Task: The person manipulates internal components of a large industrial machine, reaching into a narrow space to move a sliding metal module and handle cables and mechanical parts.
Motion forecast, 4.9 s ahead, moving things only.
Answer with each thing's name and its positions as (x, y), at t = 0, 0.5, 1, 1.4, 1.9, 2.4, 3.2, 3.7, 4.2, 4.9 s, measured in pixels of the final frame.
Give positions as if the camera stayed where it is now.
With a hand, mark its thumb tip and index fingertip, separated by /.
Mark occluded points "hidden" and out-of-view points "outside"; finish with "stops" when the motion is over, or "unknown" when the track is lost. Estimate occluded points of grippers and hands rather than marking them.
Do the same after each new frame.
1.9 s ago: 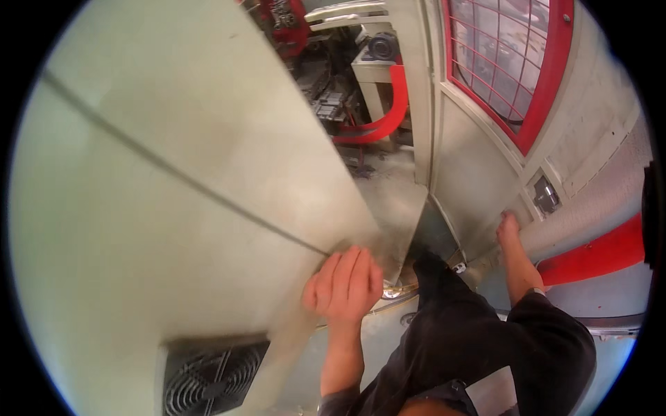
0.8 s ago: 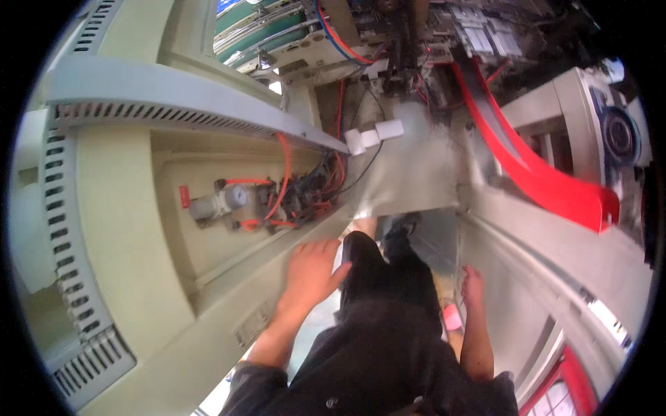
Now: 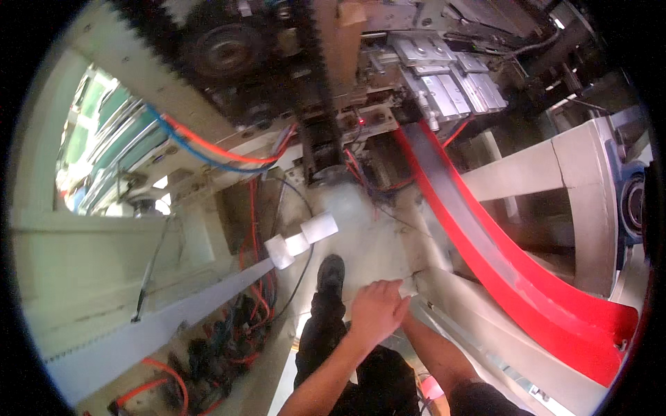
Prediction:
silver sliding metal module: (437, 81) (437, 81) (437, 81) (437, 81) (437, 81) (437, 81) (430, 73) (429, 70) (429, 73) (428, 80)
left hand: (406, 300)/(395, 282) (411, 267)/(406, 251) (451, 244)/(452, 231) (460, 250)/(462, 243) (434, 241)/(438, 230) (407, 189)/(408, 173) (430, 87)/(403, 63) (438, 98)/(406, 63) (433, 95)/(403, 65) (400, 68)/(397, 70)
right hand: (375, 289)/(376, 295) (344, 228)/(339, 239) (358, 210)/(354, 218) (367, 203)/(364, 212) (431, 178)/(423, 193) (448, 42)/(457, 53) (450, 44)/(448, 64) (448, 49)/(441, 69) (450, 53)/(438, 63) (443, 48)/(453, 76)

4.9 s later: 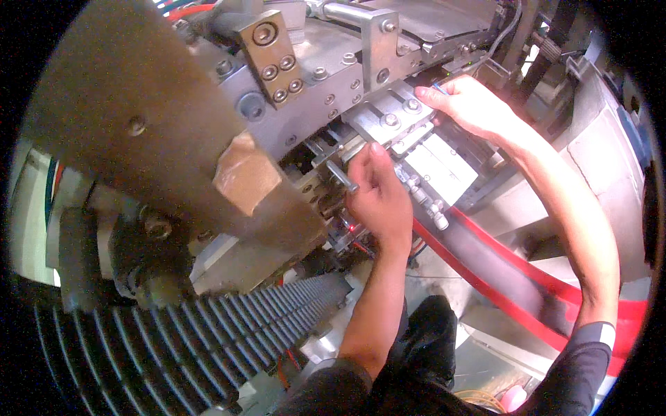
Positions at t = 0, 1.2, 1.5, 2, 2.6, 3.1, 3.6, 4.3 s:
blue hex key: (438, 88) (430, 87) (431, 80) (398, 160) (374, 161) (361, 128) (348, 97) (361, 90)
silver sliding metal module: (416, 144) (411, 147) (402, 160) stops
left hand: (378, 148)/(374, 147) (374, 152)/(376, 154) (340, 170)/(368, 170) (344, 171)/(370, 182) (374, 200)/(400, 225) (362, 207)/(398, 201) (335, 181)/(353, 164) (335, 177)/(353, 145)
right hand: (419, 92)/(441, 121) (415, 92)/(438, 94) (406, 90)/(432, 89) (350, 102)/(360, 136) (378, 138)/(387, 139) (380, 139)/(371, 120) (354, 131)/(354, 116) (355, 129)/(358, 114)

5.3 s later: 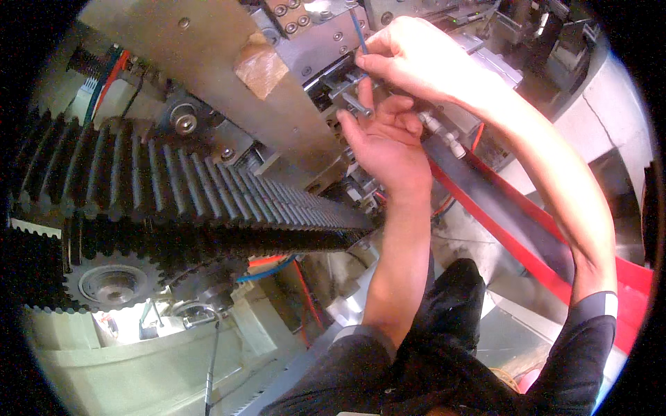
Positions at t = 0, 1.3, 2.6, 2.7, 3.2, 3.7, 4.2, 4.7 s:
blue hex key: (360, 36) (396, 91) (394, 81) (397, 72) (430, 194) (447, 215) (454, 224) (465, 231)
dark steel hex key: hidden hidden hidden hidden (346, 81) (355, 81) (469, 52) (478, 53)
left hand: (342, 110)/(370, 81) (362, 124)/(397, 98) (399, 78)/(420, 89) (404, 75)/(425, 90) (421, 176)/(437, 192) (447, 222)/(452, 234) (454, 231)/(457, 243) (463, 239)/(461, 251)
right hand: (359, 60)/(385, 62) (424, 116)/(431, 121) (426, 108)/(432, 113) (424, 118)/(431, 121) (377, 81)/(362, 68) (377, 83)/(366, 72) (385, 84)/(371, 75) (389, 88)/(391, 83)

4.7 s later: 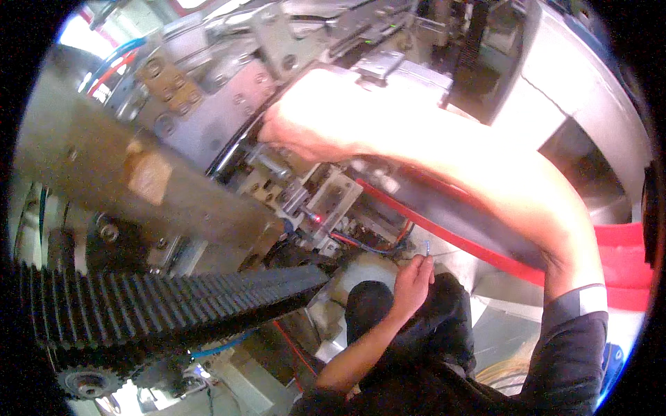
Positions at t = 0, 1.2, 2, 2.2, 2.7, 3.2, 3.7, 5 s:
blue hex key: (429, 251) (466, 281) (470, 285) (478, 286) stops
left hand: (429, 260)/(430, 271) (461, 290)/(451, 286) (466, 294)/(454, 290) (473, 296)/(462, 292) stops
right hand: (304, 137)/(306, 131) (285, 138)/(286, 127) (279, 137)/(273, 131) (290, 129)/(278, 118) (284, 130)/(283, 120) (285, 135)/(276, 121) (282, 136)/(274, 127) (257, 150)/(277, 173)

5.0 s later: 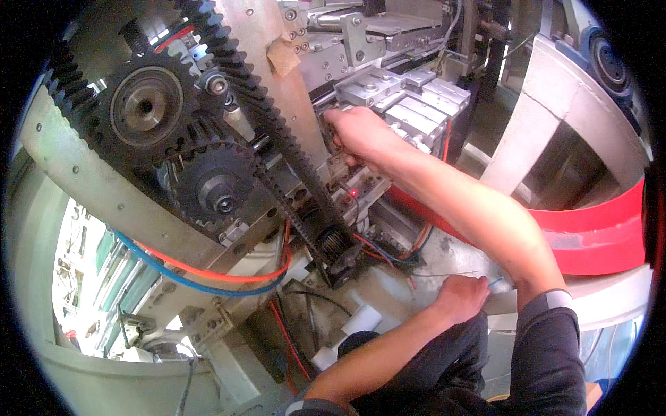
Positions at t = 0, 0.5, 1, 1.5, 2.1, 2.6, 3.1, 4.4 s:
right hand: (325, 113)/(334, 137) (324, 113)/(336, 143) (326, 113)/(335, 142) (325, 113)/(328, 127) (325, 116)/(333, 134) (328, 115)/(334, 134) (328, 114)/(338, 138) (344, 108)/(353, 120)

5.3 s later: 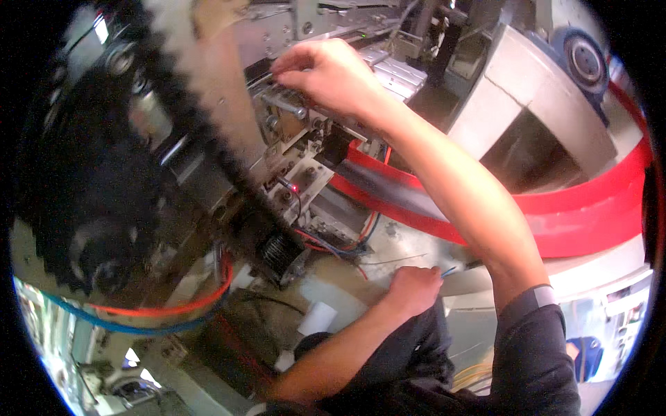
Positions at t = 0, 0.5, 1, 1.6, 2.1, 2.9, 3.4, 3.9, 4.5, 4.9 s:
blue hex key: (447, 272) hidden hidden hidden hidden (428, 276) (426, 276) (428, 274) (429, 275) (402, 255)
left hand: (440, 283)/(429, 280) (425, 278)/(432, 269) (425, 299)/(422, 294) (426, 278)/(424, 273) (432, 287)/(427, 286) (423, 286)/(411, 281) (421, 284)/(410, 280) (421, 283)/(410, 278) (422, 284)/(410, 282) (402, 265)/(388, 265)
right hand: (285, 78)/(279, 66) (280, 87)/(266, 81) (267, 91)/(270, 90) (283, 105)/(285, 99) (274, 92)/(274, 82) (279, 88)/(278, 78) (280, 87)/(276, 80) (279, 88)/(278, 85) (275, 88)/(289, 91) (374, 90)/(359, 89)

